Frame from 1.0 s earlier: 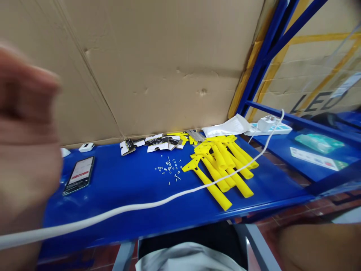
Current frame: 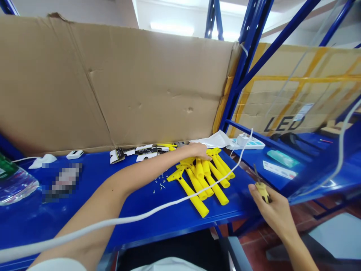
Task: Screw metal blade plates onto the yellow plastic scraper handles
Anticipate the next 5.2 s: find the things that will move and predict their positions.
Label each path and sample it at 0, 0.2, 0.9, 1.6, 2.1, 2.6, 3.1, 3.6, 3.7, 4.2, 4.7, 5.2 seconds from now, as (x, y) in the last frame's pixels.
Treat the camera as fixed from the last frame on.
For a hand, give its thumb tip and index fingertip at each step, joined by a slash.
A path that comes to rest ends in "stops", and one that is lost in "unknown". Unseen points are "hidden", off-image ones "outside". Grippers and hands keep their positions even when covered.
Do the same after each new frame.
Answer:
yellow and black screwdriver: (262, 189) (261, 191) (189, 139) (169, 146) (173, 126) (177, 133) (176, 145) (178, 144) (179, 145) (178, 138) (178, 127) (166, 152)
yellow plastic scraper handle: (205, 163) (204, 156) (136, 150) (135, 161) (136, 163) (130, 164) (130, 164) (131, 167) (132, 167) (132, 167) (132, 174) (132, 190)
yellow plastic clamp plate: hidden hidden hidden hidden (162, 121) (173, 130) (175, 141) (177, 141) (177, 142) (174, 135) (171, 116) (153, 149)
metal blade plate: hidden hidden hidden hidden hidden hidden hidden hidden hidden (185, 147) (160, 131) (156, 166)
left hand: (215, 156)/(204, 153) (210, 152)/(204, 155) (137, 146)/(141, 141) (133, 158)/(132, 152) (134, 157)/(133, 153) (134, 156)/(137, 152) (137, 159)/(139, 155) (140, 162)/(141, 159) (140, 162)/(142, 158) (141, 163)/(142, 160) (143, 166)/(144, 159) (151, 176)/(156, 169)
right hand: (248, 184)/(256, 198) (247, 187)/(254, 200) (178, 141)/(191, 148) (171, 148)/(166, 146) (163, 130)/(167, 131) (171, 139)/(174, 136) (176, 149)/(179, 147) (178, 151)/(182, 149) (178, 151)/(181, 149) (176, 145)/(178, 141) (157, 128)/(171, 123) (149, 160)/(159, 160)

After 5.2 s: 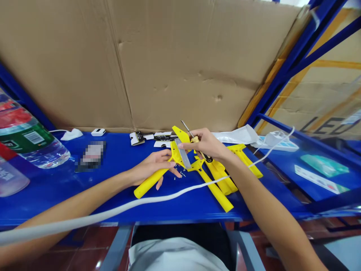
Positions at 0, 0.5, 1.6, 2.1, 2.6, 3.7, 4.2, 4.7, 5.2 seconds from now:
yellow and black screwdriver: (195, 141) (186, 148) (216, 131) (217, 131) (216, 133) (189, 146) stops
yellow plastic scraper handle: (158, 174) (153, 181) (152, 169) (151, 169) (152, 169) (152, 171) stops
yellow plastic clamp plate: (181, 135) (175, 146) (205, 115) (198, 113) (193, 115) (168, 144) (168, 150) stops
metal blade plate: (183, 154) (178, 164) (166, 146) (166, 146) (166, 146) (171, 154) (171, 151) (172, 147) (173, 148)
left hand: (179, 163)/(181, 157) (182, 162)/(183, 164) (170, 147)/(169, 148) (170, 147)/(169, 149) (171, 147)/(169, 149) (173, 153)/(172, 151) (174, 151)/(172, 154) stops
right hand: (177, 147)/(185, 147) (170, 159)/(183, 157) (207, 114)/(213, 119) (209, 113)/(215, 117) (201, 121)/(207, 119) (173, 152)/(173, 146) (173, 158)/(174, 150) (173, 159)/(175, 152) (172, 155)/(176, 153)

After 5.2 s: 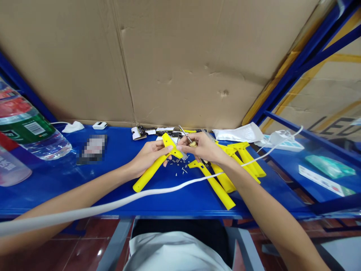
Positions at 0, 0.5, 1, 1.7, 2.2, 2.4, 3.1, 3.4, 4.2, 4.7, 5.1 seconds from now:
yellow and black screwdriver: (192, 144) (193, 141) (193, 143) (192, 144) (193, 142) (194, 141) (192, 151) (194, 155) (206, 134) (191, 151) (191, 152)
yellow plastic scraper handle: (155, 166) (155, 166) (155, 167) (155, 167) (157, 166) (157, 164) (151, 152) (153, 154) (157, 167) (158, 172) (157, 172)
yellow plastic clamp plate: (172, 146) (173, 146) (173, 146) (173, 147) (173, 145) (173, 143) (161, 129) (162, 130) (173, 145) (175, 151) (174, 151)
metal blade plate: (176, 143) (177, 143) (176, 143) (176, 144) (176, 141) (175, 140) (162, 123) (163, 126) (174, 141) hidden hidden
left hand: (176, 147)/(174, 150) (176, 148)/(176, 150) (177, 149)/(176, 149) (178, 151)/(178, 151) (177, 149)/(177, 147) (177, 148)/(175, 145) (165, 134)/(163, 133) (165, 135)/(162, 136) (176, 148)/(173, 148) (179, 154)/(175, 156) (178, 154)/(173, 156)
right hand: (174, 151)/(178, 148) (176, 146)/(179, 145) (174, 148)/(178, 147) (174, 149)/(177, 149) (175, 148)/(176, 144) (176, 143)/(177, 143) (189, 163)/(189, 163) (189, 164)/(192, 165) (193, 133)/(194, 134) (178, 156)/(179, 156) (177, 156)/(179, 156)

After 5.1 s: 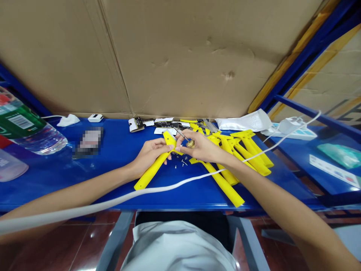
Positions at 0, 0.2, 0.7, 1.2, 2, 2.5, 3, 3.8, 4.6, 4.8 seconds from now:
yellow and black screwdriver: (190, 143) (190, 143) (195, 137) (193, 146) (208, 124) (190, 142) (191, 142) (194, 137) (202, 141) (202, 128)
yellow plastic scraper handle: (155, 166) (154, 165) (153, 161) (153, 161) (155, 168) (154, 172) (155, 172) (157, 168) (169, 148) (154, 151)
yellow plastic clamp plate: (172, 143) (172, 143) (167, 136) (166, 136) (177, 149) (179, 154) (180, 155) (181, 151) hidden hidden
metal blade plate: hidden hidden (169, 131) (168, 131) (181, 146) (184, 154) (185, 155) (186, 151) (183, 140) (175, 124)
left hand: (176, 146)/(172, 148) (177, 147)/(173, 148) (170, 139)/(168, 140) (170, 139)/(167, 139) (178, 151)/(177, 153) (182, 157)/(178, 159) (182, 159)/(179, 160) (179, 156)/(174, 135) (173, 155)/(179, 149) (169, 135)/(164, 131)
right hand: (175, 148)/(177, 148) (175, 149)/(179, 147) (182, 143)/(184, 143) (183, 154)/(184, 155) (190, 121)/(193, 122) (176, 145)/(177, 146) (175, 147)/(179, 143) (177, 143)/(182, 145) (181, 130)/(181, 135) (188, 130)/(188, 130)

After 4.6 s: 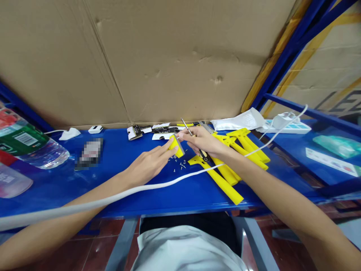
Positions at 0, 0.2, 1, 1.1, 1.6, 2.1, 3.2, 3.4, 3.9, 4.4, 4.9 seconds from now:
yellow and black screwdriver: (197, 143) (197, 131) (192, 144) (192, 144) (204, 123) (205, 129) (189, 147) (189, 146) (189, 144) (195, 128) (200, 116)
yellow plastic scraper handle: (166, 152) (151, 157) (140, 153) (140, 154) (142, 157) (145, 158) (153, 165) (153, 166) (153, 165) (154, 164) (152, 161)
metal blade plate: (179, 144) (170, 129) (162, 121) (163, 123) (165, 125) (165, 127) (170, 138) (170, 139) (170, 140) hidden hidden
left hand: (170, 159)/(176, 153) (165, 140)/(160, 137) (155, 132)/(150, 130) (156, 133)/(152, 130) (157, 135)/(155, 132) (159, 138)/(154, 132) (169, 147)/(165, 145) (169, 147)/(165, 146) (169, 147)/(166, 146) (168, 146)/(165, 145) (165, 144)/(162, 142)
right hand: (176, 135)/(178, 139) (184, 134)/(184, 133) (188, 150)/(187, 151) (188, 150)/(187, 152) (191, 121)/(192, 123) (194, 122)/(193, 121) (176, 148)/(178, 148) (176, 148)/(178, 149) (176, 149)/(178, 148) (186, 130)/(184, 126) (196, 122)/(193, 105)

